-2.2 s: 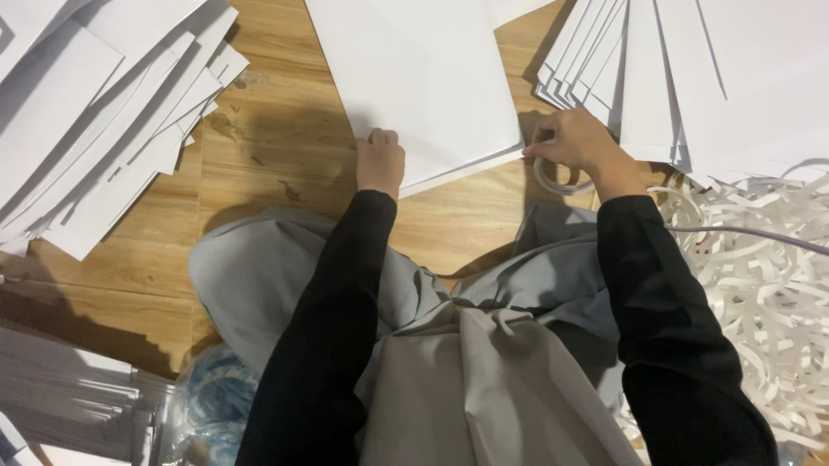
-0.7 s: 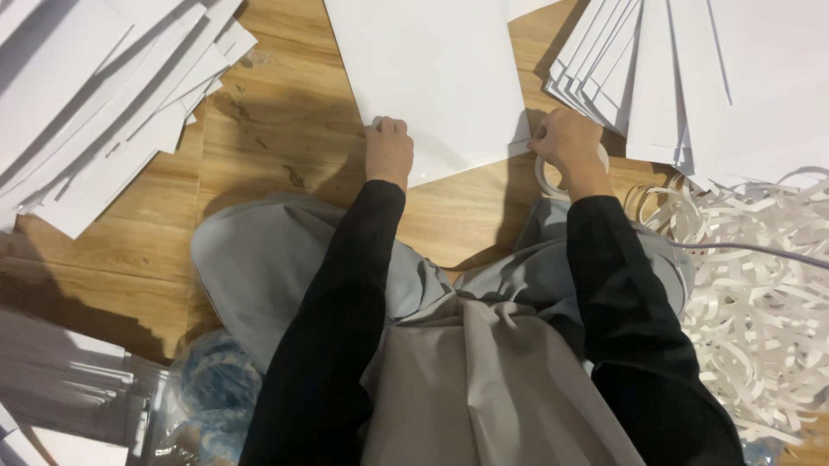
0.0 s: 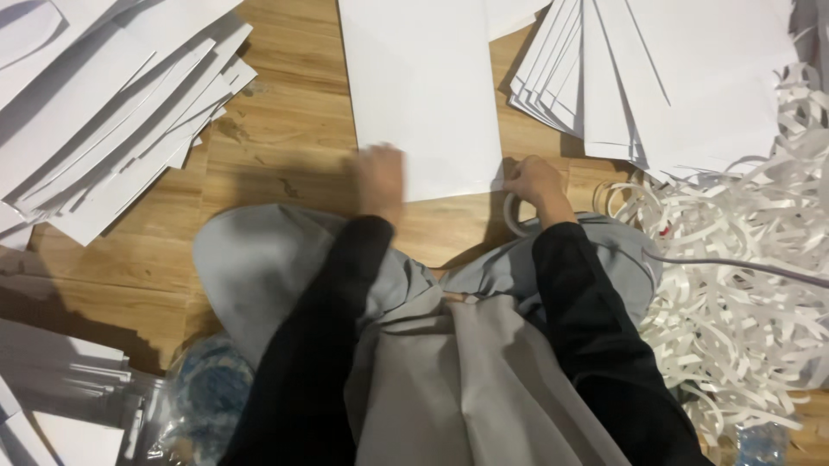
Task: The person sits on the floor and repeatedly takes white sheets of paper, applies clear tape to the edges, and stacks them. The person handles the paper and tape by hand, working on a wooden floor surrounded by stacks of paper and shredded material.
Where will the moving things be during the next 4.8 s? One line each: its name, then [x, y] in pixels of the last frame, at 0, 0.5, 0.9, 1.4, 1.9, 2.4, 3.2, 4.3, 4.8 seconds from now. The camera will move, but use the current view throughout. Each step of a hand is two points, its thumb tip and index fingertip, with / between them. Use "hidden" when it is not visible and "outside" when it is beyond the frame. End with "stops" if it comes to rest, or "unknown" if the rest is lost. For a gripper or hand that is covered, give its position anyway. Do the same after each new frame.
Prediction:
white tape roll: [528, 211] [537, 212] [553, 177] [565, 170] [584, 172] [538, 210] [567, 190] [691, 137] [580, 145]
white paper sheet: [421, 88] [420, 93] [414, 102] [412, 104] [409, 107] [412, 92] outside outside outside
white paper sheet: [712, 71] [712, 71] [712, 71] [712, 71] [712, 71] [712, 71] [712, 71] [708, 9] outside
left hand: [387, 163]/[390, 166] [486, 209]/[492, 186] [486, 209]/[484, 192] [484, 207]/[487, 187] [489, 205]/[498, 179] [415, 180]/[395, 144] [370, 9]/outside [398, 193]/[381, 138] [403, 180]/[379, 135]
right hand: [506, 183]/[509, 182] [514, 181]/[515, 181] [503, 180]/[504, 184] [517, 170]/[514, 176] [560, 154]/[567, 158] [507, 177]/[521, 160] [581, 141]/[570, 139] [674, 104]/[670, 111] [560, 113]/[558, 111]

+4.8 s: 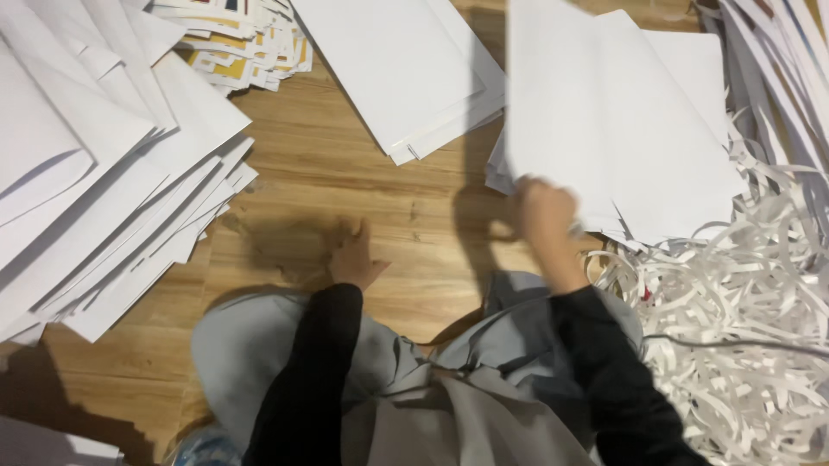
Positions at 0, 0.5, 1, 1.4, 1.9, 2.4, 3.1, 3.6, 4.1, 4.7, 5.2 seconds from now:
white tape roll: [544, 223] [461, 315] [458, 308] [450, 312] [452, 318] [449, 310] [422, 309] [420, 308] [417, 311] [517, 268] [530, 271]
white paper sheet: [570, 104] [437, 162] [449, 150] [391, 172] [385, 179] [391, 181] [411, 184] stops
left hand: [387, 259]/[364, 220] [384, 244]/[382, 243] [435, 229]/[423, 224] [369, 248]/[331, 230] [441, 292]/[438, 294] [355, 273]/[380, 257] [385, 280]/[395, 257] [386, 278]/[396, 255] [382, 264]/[391, 255] [384, 257]/[388, 245] [384, 256]/[387, 244]
right hand: [523, 196]/[522, 194] [475, 273]/[466, 271] [473, 272]/[463, 265] [465, 287]/[457, 285] [449, 299]/[449, 298] [430, 289]/[430, 285] [396, 283]/[402, 278] [396, 283]/[402, 279] [396, 275]/[398, 275] [488, 262]/[493, 254] [502, 249]/[506, 246]

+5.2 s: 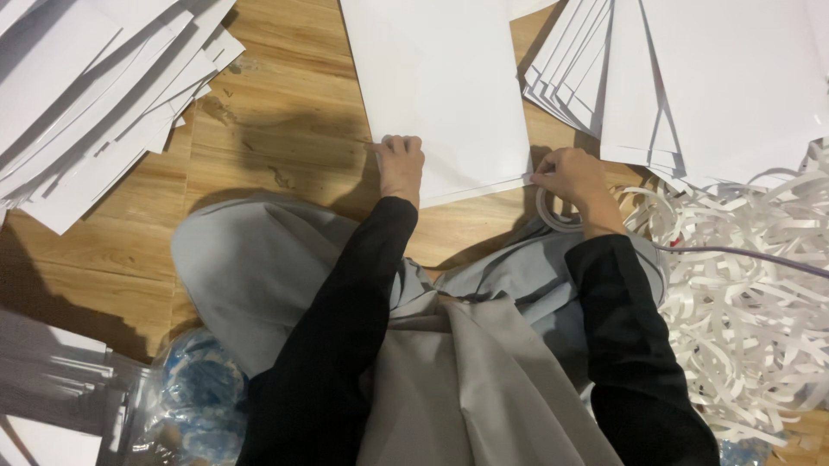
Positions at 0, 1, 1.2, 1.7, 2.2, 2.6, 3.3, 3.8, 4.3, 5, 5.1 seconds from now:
white tape roll: [562, 207] [560, 209] [560, 210] [551, 219] [538, 219] [550, 207] [572, 194] [515, 228] [560, 204] [696, 178] [652, 165]
white paper sheet: [438, 93] [439, 97] [438, 99] [436, 98] [414, 98] [373, 100] [365, 99] [367, 99] [398, 64] outside outside
white paper sheet: [728, 84] [728, 84] [728, 84] [728, 84] [728, 84] [728, 84] [728, 84] [728, 84] [728, 84] [752, 55] [743, 56]
left hand: [397, 173]/[401, 158] [397, 178]/[402, 160] [398, 176]/[403, 159] [396, 181]/[401, 172] [467, 215]/[481, 197] [472, 213]/[474, 196] [476, 214]/[484, 187] [363, 175]/[320, 180] [401, 178]/[378, 156] [390, 74]/[381, 68] [422, 107]/[425, 112]
right hand: [534, 179]/[539, 175] [538, 176]/[541, 173] [540, 174]/[542, 172] [528, 184]/[536, 186] [506, 193]/[507, 191] [504, 189]/[505, 182] [530, 169]/[527, 167] [472, 196]/[490, 175] [589, 137]/[574, 135] [684, 122]/[683, 124] [641, 117]/[650, 112]

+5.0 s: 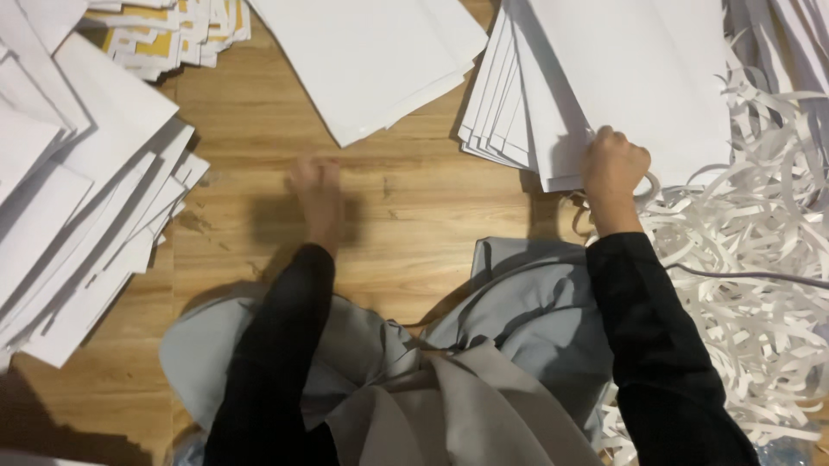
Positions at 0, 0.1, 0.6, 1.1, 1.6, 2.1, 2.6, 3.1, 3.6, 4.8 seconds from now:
white tape roll: [632, 190] [585, 189] [430, 313] [431, 299] [427, 297] [416, 343] [450, 285] [426, 285] [402, 292] [399, 299]
white paper sheet: [635, 84] [617, 92] [357, 163] [308, 198] [308, 198] [308, 198] [341, 190] [358, 176] [350, 180] [358, 191]
left hand: [330, 164]/[323, 159] [363, 186]/[369, 188] [375, 225]/[362, 193] [406, 251]/[403, 236] [402, 266]/[401, 262] [388, 338]/[378, 331] [339, 269]/[346, 235] [359, 260]/[366, 230] [355, 264]/[349, 227] [352, 268]/[350, 228]
right hand: [606, 145]/[605, 147] [563, 151]/[568, 146] [416, 264]/[417, 246] [430, 268]/[425, 263] [414, 258]/[417, 263] [402, 314]/[405, 316] [434, 263]/[437, 261] [395, 269]/[401, 263] [370, 273]/[370, 267] [368, 274]/[368, 271]

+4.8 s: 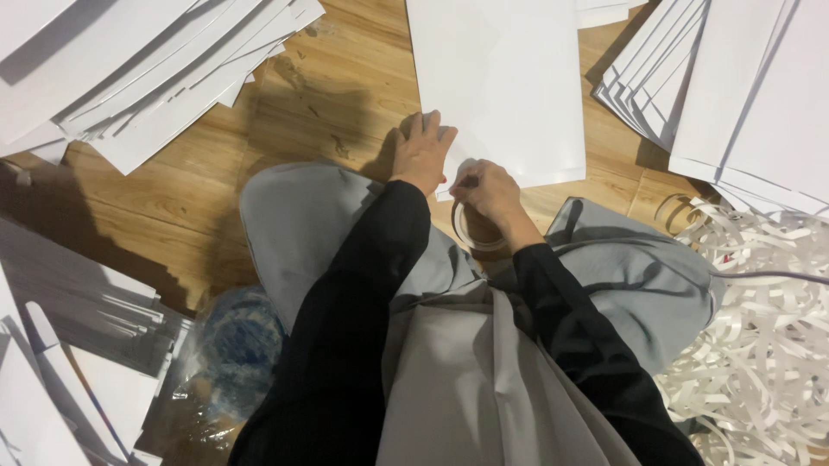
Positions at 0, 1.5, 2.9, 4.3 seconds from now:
white tape roll: [481, 224] [610, 204] [600, 202] [598, 228]
white paper sheet: [499, 91] [499, 90] [494, 105] [460, 99]
left hand: [440, 177]/[453, 133] [432, 160]/[458, 117] [448, 158]/[477, 119] [530, 221]/[534, 182]
right hand: [458, 188]/[457, 186] [580, 176]/[586, 173] [576, 163]/[591, 158] [596, 156]/[610, 173]

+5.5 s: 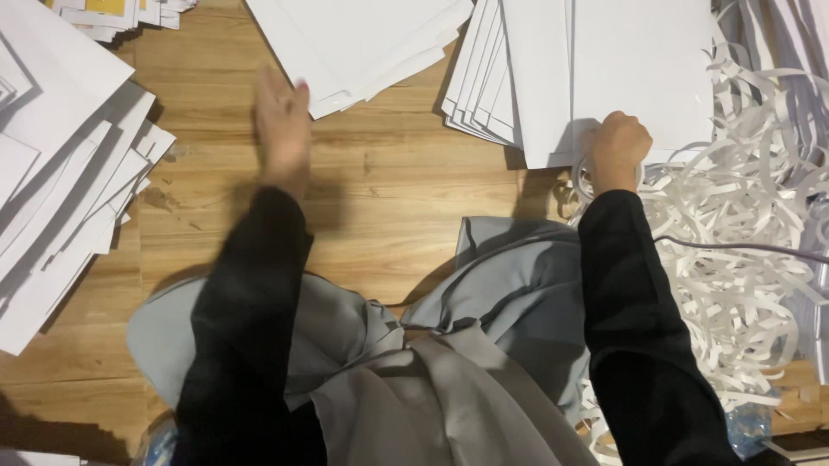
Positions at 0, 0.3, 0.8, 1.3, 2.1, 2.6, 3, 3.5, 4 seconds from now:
white tape roll: [606, 177] [586, 180] [418, 248] [418, 270] [356, 271] [351, 273] [353, 274] hidden hidden
white paper sheet: [641, 71] [639, 70] [433, 131] [359, 142] [360, 156] [361, 165] stops
left hand: [300, 84]/[264, 70] [335, 196]/[328, 190] [363, 167]/[384, 172] [333, 201]/[313, 183] [332, 227]/[333, 227] [329, 225]/[334, 226] [330, 226]/[336, 226] [332, 223]/[337, 219] [325, 220]/[332, 220]
right hand: [600, 137]/[607, 139] [588, 136]/[596, 142] [405, 229]/[406, 212] [412, 239]/[410, 244] [338, 251]/[342, 242] [331, 249]/[333, 244] stops

